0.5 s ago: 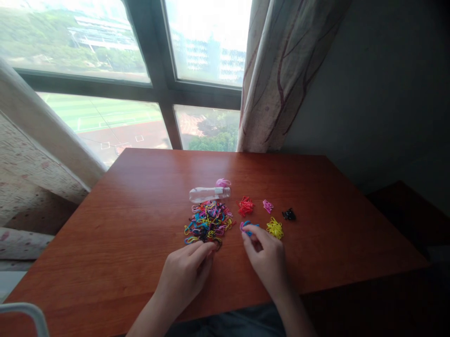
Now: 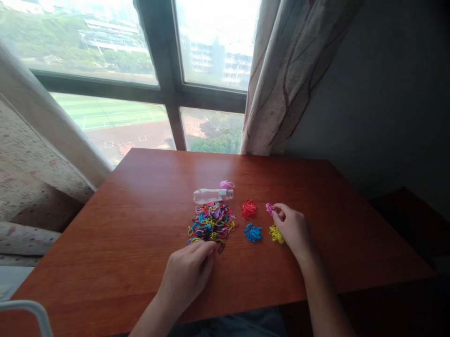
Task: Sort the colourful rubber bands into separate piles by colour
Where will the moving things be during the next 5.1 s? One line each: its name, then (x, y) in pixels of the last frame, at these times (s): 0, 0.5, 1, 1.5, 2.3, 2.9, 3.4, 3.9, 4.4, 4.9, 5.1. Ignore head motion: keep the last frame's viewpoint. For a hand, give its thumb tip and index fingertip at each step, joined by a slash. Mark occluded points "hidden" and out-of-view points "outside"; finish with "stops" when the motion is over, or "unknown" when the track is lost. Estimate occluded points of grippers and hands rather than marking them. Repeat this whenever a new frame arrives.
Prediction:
black rubber band: (221, 246) (221, 246) (221, 246) (220, 250) (297, 222) hidden hidden hidden hidden hidden hidden
yellow rubber band: hidden hidden hidden hidden hidden hidden hidden hidden (211, 237) (219, 235) (244, 232)
left hand: (211, 251)/(217, 253) (200, 253)/(203, 249) (203, 254)/(206, 251) (205, 259)/(209, 258) (205, 258)/(209, 258) (207, 257)/(211, 258) (209, 239)/(212, 236) (208, 238)/(211, 234) (205, 237)/(207, 235) (213, 240)/(215, 239) (238, 236)/(240, 239)
right hand: (274, 210)/(272, 210) (249, 239)/(244, 239) (230, 251)/(225, 247) (230, 249)/(226, 254) (303, 221)/(302, 223) (265, 238)/(262, 241) (238, 252)/(232, 255) (238, 252)/(232, 256) (237, 253)/(232, 256) (237, 253)/(232, 257) (238, 256)/(234, 262)

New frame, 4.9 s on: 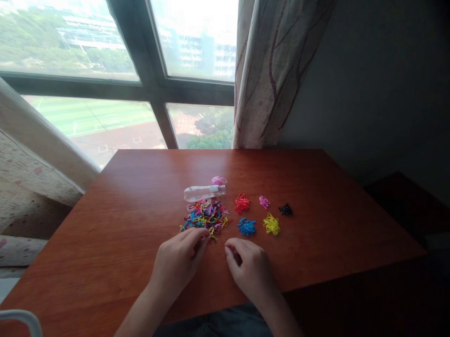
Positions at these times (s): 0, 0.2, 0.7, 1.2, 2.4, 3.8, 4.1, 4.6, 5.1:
yellow rubber band: (211, 232) (237, 228) (271, 221) hidden hidden hidden hidden hidden hidden
left hand: (205, 238)/(207, 237) (230, 233)/(233, 235) (269, 223)/(274, 223) (199, 238)/(203, 236) (196, 252)/(204, 250) (196, 249)/(202, 246) (201, 248)/(205, 246) (207, 243)/(208, 242) (199, 241)/(202, 239)
right hand: (231, 249)/(226, 253) (232, 252)/(228, 258) (235, 255)/(228, 255) (230, 248)/(225, 251) (223, 244)/(218, 247) (233, 246)/(228, 248) (231, 248)/(225, 251) stops

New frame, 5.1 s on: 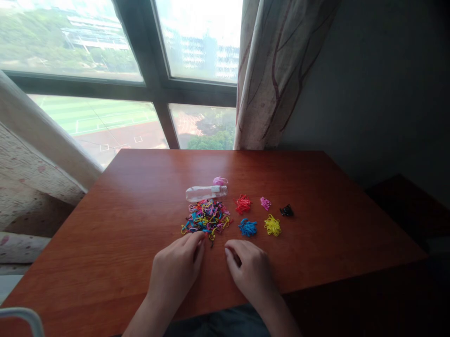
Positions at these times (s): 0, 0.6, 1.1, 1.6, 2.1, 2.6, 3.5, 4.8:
red rubber band: hidden (202, 233) (246, 200) hidden hidden hidden hidden hidden
black rubber band: (212, 244) (212, 244) (212, 244) (212, 244) (212, 245) (213, 246) (291, 210) hidden
left hand: (200, 241)/(203, 239) (199, 235)/(199, 236) (240, 204)/(239, 207) (215, 218)/(215, 217) (195, 257)/(199, 255) (196, 254)/(202, 251) stops
right hand: (231, 250)/(225, 253) (231, 250)/(225, 252) (232, 250)/(225, 253) (231, 250)/(224, 253) (215, 249)/(216, 250) (220, 248)/(217, 252) (295, 208)/(294, 211) (227, 249)/(223, 253)

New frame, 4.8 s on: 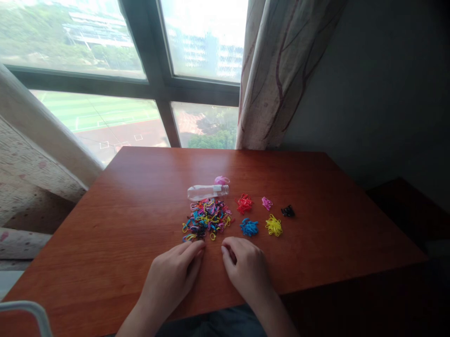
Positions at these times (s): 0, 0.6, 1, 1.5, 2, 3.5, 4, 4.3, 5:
blue rubber band: hidden hidden hidden hidden hidden (219, 242) (220, 250) (222, 242) (248, 224)
black rubber band: hidden hidden hidden hidden hidden (225, 241) (225, 239) (227, 244) (258, 235)
left hand: (199, 253)/(203, 248) (199, 253)/(204, 249) (209, 242)/(212, 239) (209, 240)/(212, 242) (208, 230)/(214, 226) (209, 248)/(214, 249) (207, 256)/(217, 256) (211, 247)/(217, 247) (243, 224)/(243, 228)
right hand: (228, 248)/(224, 252) (228, 248)/(223, 252) (228, 248)/(224, 254) (229, 249)/(224, 253) (229, 249)/(223, 251) (231, 244)/(226, 244) (233, 245)/(228, 244) (234, 248)/(227, 248) (247, 253)/(242, 251)

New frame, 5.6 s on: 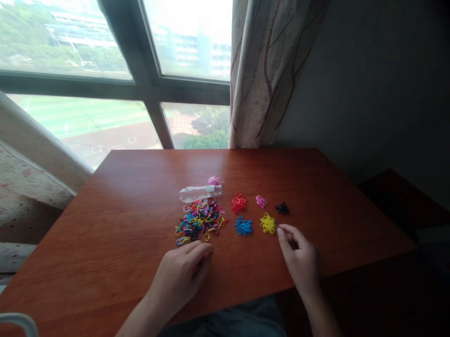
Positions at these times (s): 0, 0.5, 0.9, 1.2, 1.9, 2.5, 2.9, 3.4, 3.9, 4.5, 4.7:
black rubber band: (277, 226) (289, 206) (285, 203) (279, 197) (276, 199) (278, 204) stops
yellow rubber band: (207, 238) (207, 238) (207, 238) (207, 238) (207, 238) (207, 238) (207, 238) (207, 238) (208, 237) (277, 224) (280, 227)
left hand: (205, 255)/(211, 257) (199, 257)/(205, 256) (198, 257)/(205, 256) (199, 257)/(205, 256) (200, 256)/(205, 256) (199, 256)/(204, 257) (193, 251)/(198, 248) (197, 251)/(201, 250) stops
right hand: (281, 232)/(278, 230) (295, 209)/(293, 209) (292, 204)/(287, 201) (291, 205)/(286, 203) (281, 194)/(273, 196) (284, 196)/(276, 198) (239, 234)/(231, 234) (227, 247)/(221, 248) (213, 241)/(209, 242) (281, 227)/(281, 227) (285, 229)/(285, 229)

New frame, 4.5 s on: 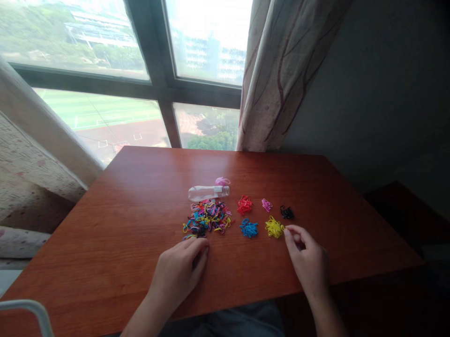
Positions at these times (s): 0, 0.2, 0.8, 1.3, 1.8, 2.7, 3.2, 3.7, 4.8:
left hand: (204, 249)/(208, 248) (204, 249)/(208, 247) (204, 249)/(208, 248) (195, 250)/(201, 246) (197, 247)/(197, 243) (202, 247)/(204, 242) (199, 249)/(202, 246) (200, 241)/(202, 238) (253, 208)/(252, 211)
right hand: (287, 231)/(286, 231) (290, 233)/(289, 233) (288, 230)/(285, 230) (259, 243)/(252, 242) (233, 250)/(226, 253) (233, 249)/(225, 251) (233, 249)/(225, 251) (233, 249)/(226, 252) (233, 249)/(229, 257)

